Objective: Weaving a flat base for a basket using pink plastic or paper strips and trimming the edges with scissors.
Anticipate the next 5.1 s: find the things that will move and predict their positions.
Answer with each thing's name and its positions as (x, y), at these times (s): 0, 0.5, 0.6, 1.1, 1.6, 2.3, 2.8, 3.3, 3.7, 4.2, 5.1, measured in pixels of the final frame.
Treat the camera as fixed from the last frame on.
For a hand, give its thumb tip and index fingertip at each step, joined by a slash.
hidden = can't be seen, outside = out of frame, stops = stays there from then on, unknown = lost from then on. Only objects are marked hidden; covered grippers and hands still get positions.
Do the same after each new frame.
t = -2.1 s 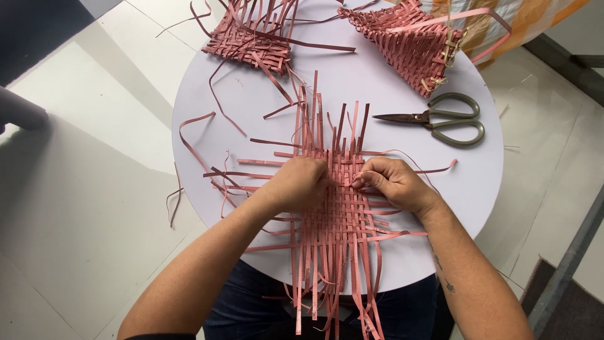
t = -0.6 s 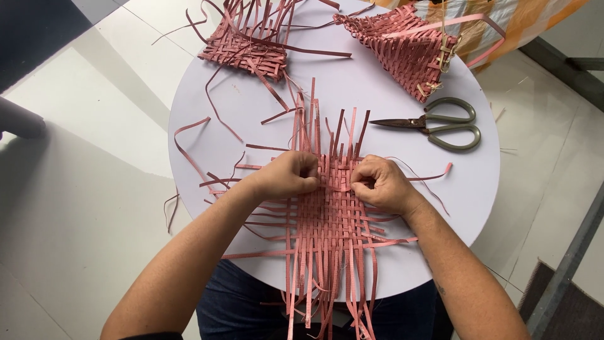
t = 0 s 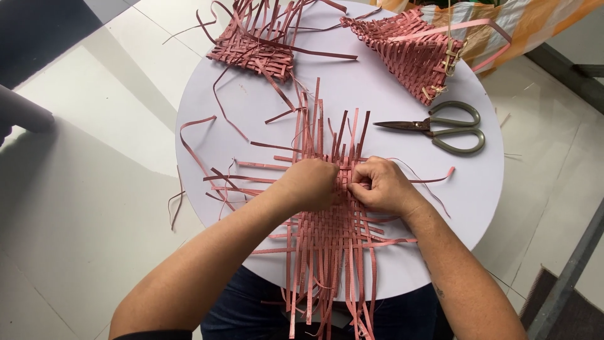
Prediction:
left hand: (331, 194)/(326, 186) (326, 193)/(320, 190) (326, 196)/(319, 191) (325, 179)/(326, 182) (312, 175)/(314, 179) (335, 197)/(328, 187) (332, 176)/(324, 174) (325, 173)/(319, 182) (319, 177)/(309, 185) (298, 174)/(310, 161) (336, 190)/(337, 188)
right hand: (353, 186)/(357, 189) (352, 186)/(357, 188) (351, 184)/(355, 188) (348, 184)/(352, 186) (351, 191)/(349, 180) (347, 188)/(351, 177) (347, 186)/(347, 177) (347, 188)/(348, 180) (351, 189)/(348, 186) (366, 182)/(359, 177) (354, 189)/(356, 188)

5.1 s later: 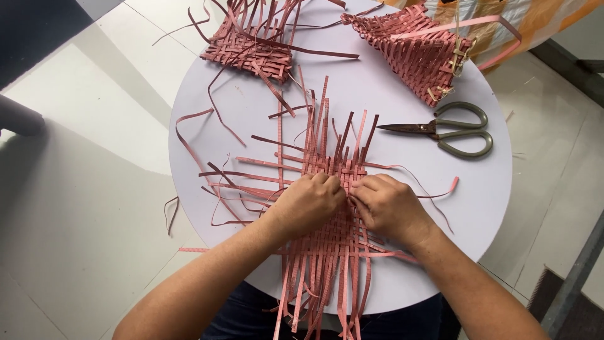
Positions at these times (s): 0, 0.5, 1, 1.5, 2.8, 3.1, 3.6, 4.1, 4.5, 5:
flat pink woven basket base: (329, 212) (329, 212) (332, 211) (334, 214) (339, 215) (340, 213) stops
left hand: (331, 197)/(332, 195) (340, 194)/(341, 190) (334, 193)/(337, 192) (339, 189)/(344, 183) (317, 153)/(320, 156) (334, 171)/(336, 167) (351, 205)/(349, 182) (350, 202)/(340, 191) (340, 204)/(340, 195) (341, 204)/(338, 196)
right hand: (351, 196)/(352, 195) (367, 194)/(362, 190) (363, 195)/(362, 197) (371, 188)/(368, 183) (327, 198)/(318, 194) (352, 176)/(346, 182) (373, 157)/(357, 165) (369, 184)/(371, 194) (366, 195)/(369, 201) (365, 193)/(366, 202)

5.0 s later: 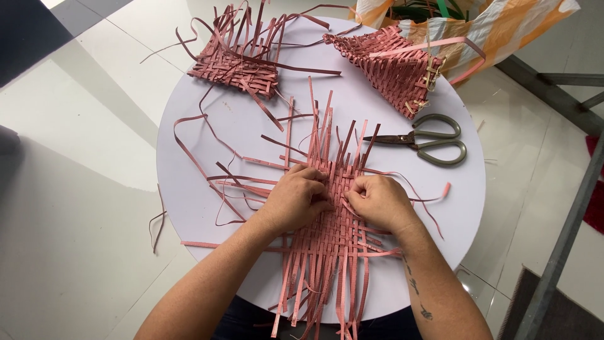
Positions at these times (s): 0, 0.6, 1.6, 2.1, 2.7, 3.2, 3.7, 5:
left hand: (329, 207)/(326, 200) (327, 207)/(321, 202) (331, 204)/(327, 199) (330, 206)/(323, 201) (327, 209)/(324, 206) (323, 201)/(327, 193) (317, 193)/(316, 193) (319, 202)/(318, 198)
right hand: (352, 195)/(353, 205) (347, 197)/(350, 205) (352, 194)/(353, 201) (349, 194)/(350, 196) (349, 198)/(348, 200) (355, 201)/(351, 199) (345, 191)/(343, 196) (348, 192)/(348, 199)

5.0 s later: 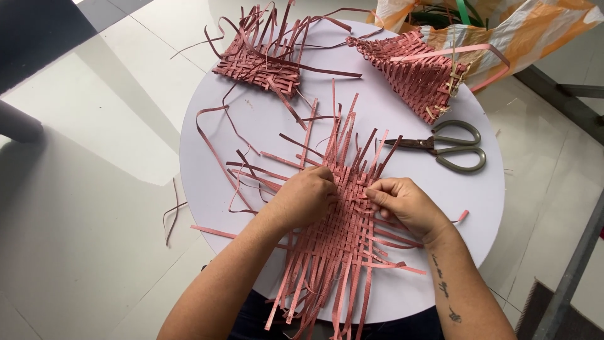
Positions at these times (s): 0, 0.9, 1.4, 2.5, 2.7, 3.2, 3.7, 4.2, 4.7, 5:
left hand: (337, 201)/(336, 198) (335, 204)/(336, 192) (323, 187)/(323, 188) (326, 183)/(322, 185) (326, 182)/(322, 184) (325, 180)/(319, 184) (319, 173)/(315, 178) (338, 204)/(336, 189) (335, 197)/(327, 196) (328, 189)/(321, 193)
right hand: (366, 193)/(366, 200) (358, 196)/(359, 201) (351, 196)/(354, 200) (357, 198)/(364, 211) (358, 202)/(370, 213) (349, 200)/(360, 212) (352, 203)/(359, 210) (352, 199)/(356, 205) stops

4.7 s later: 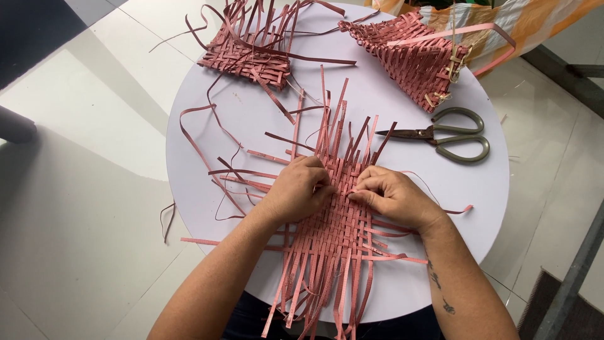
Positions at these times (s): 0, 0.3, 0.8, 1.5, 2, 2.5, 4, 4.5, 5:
left hand: (333, 190)/(325, 189) (325, 183)/(319, 186) (332, 181)/(325, 184) (327, 184)/(322, 179) (321, 178)/(311, 168) (320, 171)/(309, 160) (329, 183)/(325, 186) (330, 182)/(323, 163) (322, 180)/(323, 179)
right hand: (352, 192)/(351, 202) (349, 190)/(352, 199) (348, 196)/(352, 199) (350, 196)/(349, 196) (350, 197)/(353, 194) (349, 194)/(356, 191) (344, 191)/(344, 185) (346, 165)/(339, 160) (322, 173)/(310, 161)

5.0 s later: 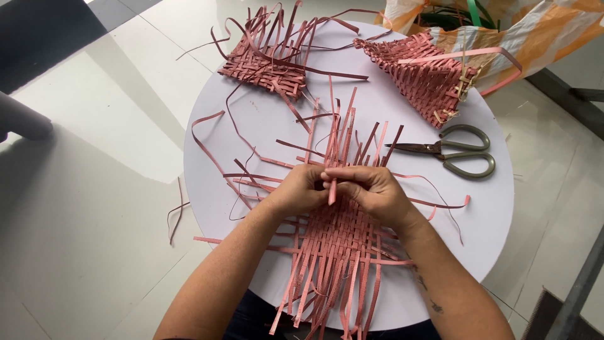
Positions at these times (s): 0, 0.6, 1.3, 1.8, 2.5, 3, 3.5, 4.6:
left hand: (334, 191)/(335, 190) (330, 197)/(337, 194) (335, 210)/(337, 193) (329, 215)/(327, 196) (330, 215)/(325, 192) (332, 215)/(326, 198) (333, 215)/(325, 198) (326, 203)/(333, 184)
right hand: (337, 184)/(325, 172) (353, 190)/(354, 193) (349, 192)/(355, 200) (349, 196)/(354, 202) (349, 196)/(352, 203) (350, 194)/(352, 202) (348, 193)/(351, 200) (355, 197)/(355, 206)

